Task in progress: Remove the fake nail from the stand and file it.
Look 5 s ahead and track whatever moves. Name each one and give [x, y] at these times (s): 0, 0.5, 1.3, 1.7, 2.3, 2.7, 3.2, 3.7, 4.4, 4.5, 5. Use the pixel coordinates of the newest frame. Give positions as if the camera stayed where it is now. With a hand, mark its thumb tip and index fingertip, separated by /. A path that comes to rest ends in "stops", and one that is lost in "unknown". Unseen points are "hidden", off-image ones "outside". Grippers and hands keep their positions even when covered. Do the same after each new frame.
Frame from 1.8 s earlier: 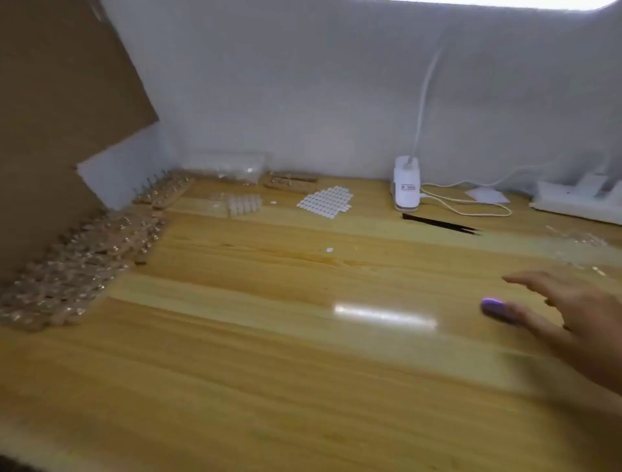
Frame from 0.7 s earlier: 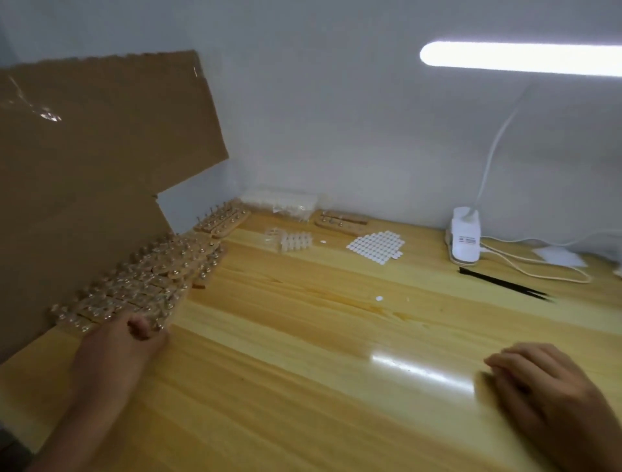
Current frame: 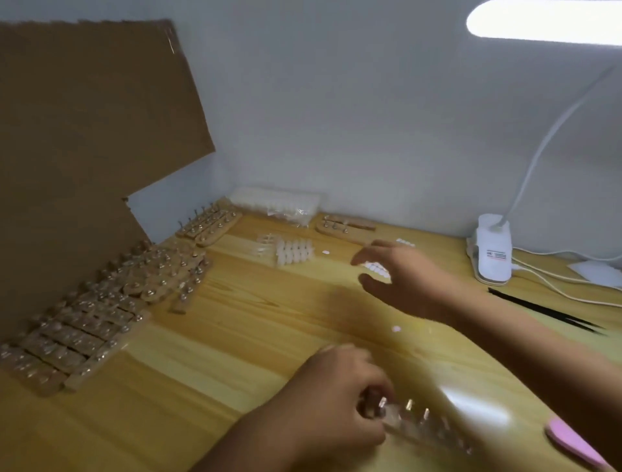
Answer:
wooden nail stand with five metal pegs: [425, 428] [404, 399] outside outside outside stops
clear plastic strip of fake nails: [266, 247] [286, 246] [507, 398] [525, 414] [513, 416] [508, 412] [510, 415] [517, 422] stops
clear fake nail: hidden hidden hidden hidden hidden hidden [531, 426] outside outside stops
left hand: [387, 414]/[400, 390] [379, 397]/[388, 370] outside/[479, 464] outside/[534, 456] [482, 439]/[489, 414] [471, 430]/[487, 417] [482, 433]/[486, 417] [468, 432]/[487, 414] [464, 429]/[486, 410] stops
right hand: [359, 275]/[350, 262] [295, 262]/[304, 253] [497, 411]/[495, 367] outside/[621, 422] [588, 440]/[575, 411] [536, 423]/[529, 417] [531, 417]/[534, 414] outside outside outside outside

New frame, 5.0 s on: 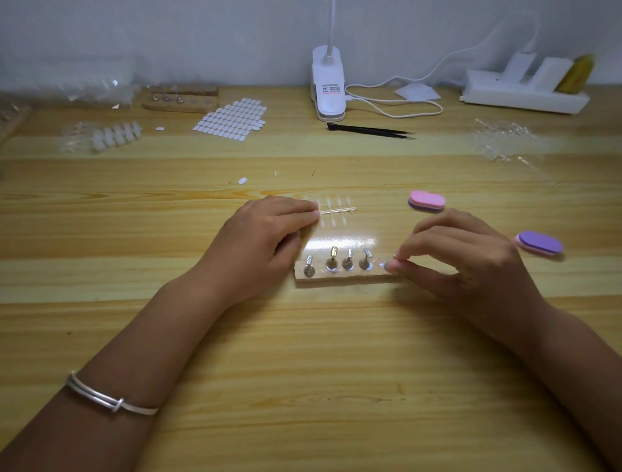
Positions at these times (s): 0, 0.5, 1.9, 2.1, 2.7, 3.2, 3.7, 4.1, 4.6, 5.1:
wooden nail stand with five metal pegs: [347, 270] [347, 270] [373, 261] [371, 260] [372, 260] [373, 257] [364, 270] [361, 269] [359, 269] [347, 267]
left hand: [295, 234]/[317, 217] [298, 233]/[318, 217] [401, 258]/[395, 256] [401, 255]/[395, 254] [405, 255]/[396, 250] [394, 251]/[394, 249] [378, 265]/[374, 236] [371, 269]/[362, 255] [370, 268]/[360, 250] [321, 209]/[332, 212]
right hand: [394, 252]/[407, 253] [397, 261]/[399, 253] [403, 256]/[404, 255] [408, 259]/[402, 250] [400, 272]/[401, 262] [389, 271]/[400, 269] [397, 273]/[396, 246] [390, 269]/[390, 268] [386, 272]/[392, 268] [338, 229]/[334, 211]

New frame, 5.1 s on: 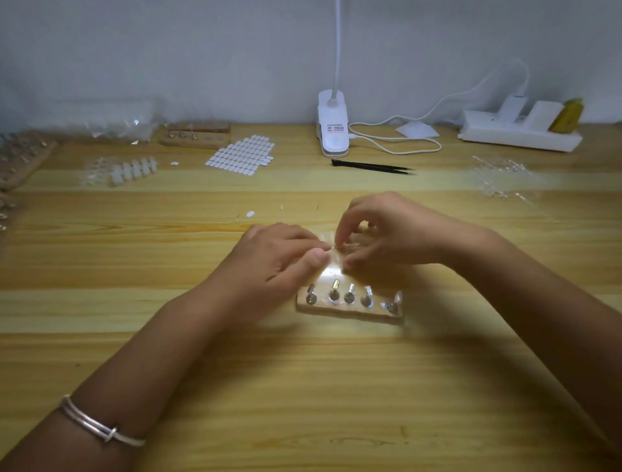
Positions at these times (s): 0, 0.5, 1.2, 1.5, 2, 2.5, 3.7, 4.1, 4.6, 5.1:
clear fake nail: hidden [344, 246] [363, 263] [371, 286] stops
clear fake nail: hidden hidden hidden hidden hidden hidden [342, 257] [350, 258] [346, 289] [348, 292]
left hand: [325, 247]/[336, 247] [320, 237]/[347, 248] [332, 253]/[346, 254] [353, 308]/[354, 284] [352, 300]/[353, 289] [349, 309]/[340, 250] [340, 308]/[330, 251] [339, 308]/[328, 259] stops
right hand: [341, 263]/[338, 245] [344, 236]/[343, 237] [367, 273]/[382, 268] [375, 301]/[382, 290] [371, 308]/[374, 297] [364, 309]/[375, 307] [341, 254]/[346, 247] [353, 264]/[368, 258] [346, 308]/[354, 291] [350, 306]/[357, 301]

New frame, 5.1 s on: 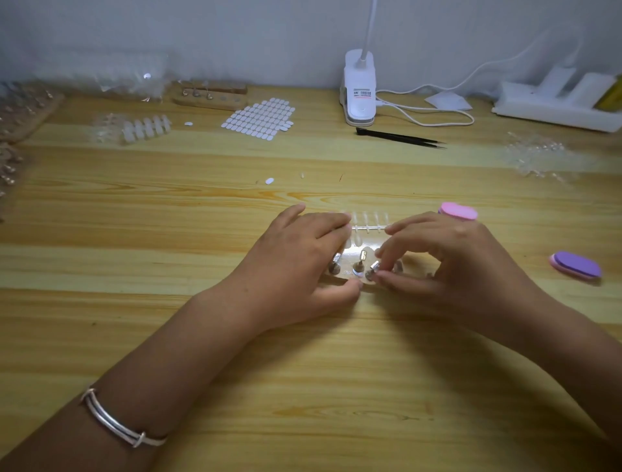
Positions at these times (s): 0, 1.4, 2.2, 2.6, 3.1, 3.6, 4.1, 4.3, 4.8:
wooden nail stand with five metal pegs: [365, 274] [380, 277] [377, 281] [377, 281] [376, 276] [376, 274] [367, 270] [367, 270] [371, 273]
clear fake nail: [375, 266] [387, 248] [377, 240] [377, 249] [381, 257] [379, 259] stops
left hand: [364, 282]/[353, 229] [376, 274]/[372, 263] [375, 242]/[380, 243] [373, 253]/[376, 252] [381, 276]/[381, 256] [378, 275]/[377, 264] [379, 274]/[375, 264] [379, 274]/[375, 265] [385, 279]/[373, 261]
right hand: [377, 281]/[384, 276] [393, 251]/[395, 248] [385, 244]/[386, 240] [384, 256]/[384, 242] [378, 260]/[383, 260] [378, 256]/[389, 262] [379, 258]/[388, 261] [376, 255]/[381, 258] [375, 255]/[378, 261]

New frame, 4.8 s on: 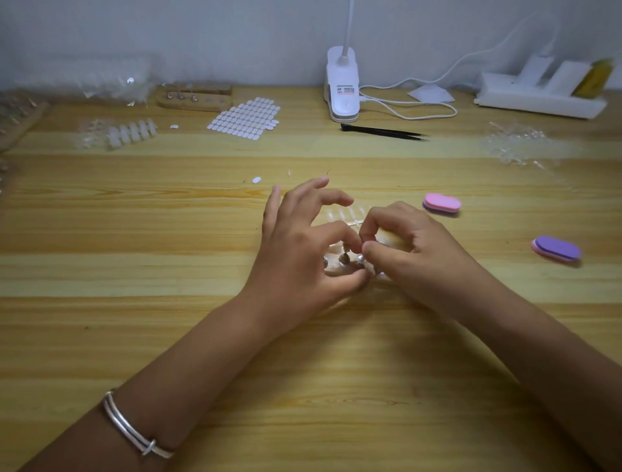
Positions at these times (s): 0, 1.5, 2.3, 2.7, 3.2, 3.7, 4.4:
clear plastic strip of fake nails: [348, 218] [348, 218] [338, 220] [333, 222] [342, 222] stops
clear fake nail: hidden hidden hidden [336, 225] [351, 207] [347, 249] [345, 249]
left hand: [370, 270]/[359, 254] [359, 259]/[349, 259] [312, 235]/[339, 238] [303, 239]/[339, 235] [302, 239]/[336, 235] [310, 241]/[335, 239] [310, 242]/[335, 237]
right hand: [360, 247]/[363, 253] [384, 256]/[373, 263] [348, 235]/[342, 227] [339, 227]/[335, 217] [355, 206]/[365, 207] [342, 266]/[352, 247] [333, 260]/[345, 246]

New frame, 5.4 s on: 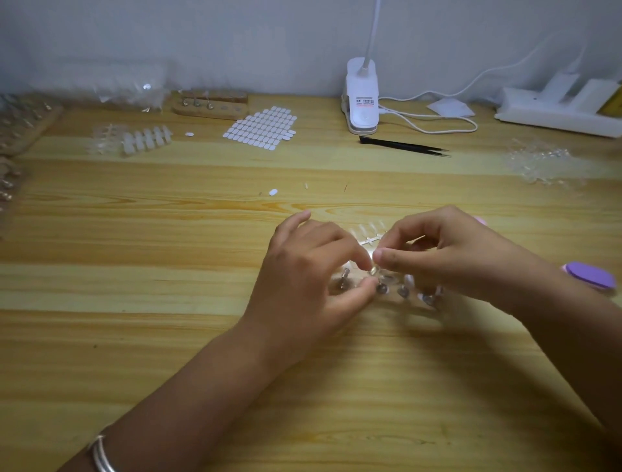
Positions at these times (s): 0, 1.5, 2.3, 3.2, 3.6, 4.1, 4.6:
clear plastic strip of fake nails: [367, 237] [367, 237] [350, 244] [358, 241] [349, 236] [358, 229] [348, 238]
clear fake nail: hidden hidden hidden [357, 220] [342, 271] [337, 276] [348, 271]
left hand: [375, 280]/[366, 270] [374, 269]/[360, 268] [317, 264]/[341, 254] [325, 254]/[346, 250] [318, 259]/[341, 256] [317, 260]/[337, 261] [312, 252]/[337, 249]
right hand: [373, 258]/[377, 269] [373, 243]/[376, 256] [355, 241]/[342, 226] [367, 224]/[379, 220] [339, 289]/[349, 268] [336, 292]/[349, 273] [358, 250]/[358, 244]

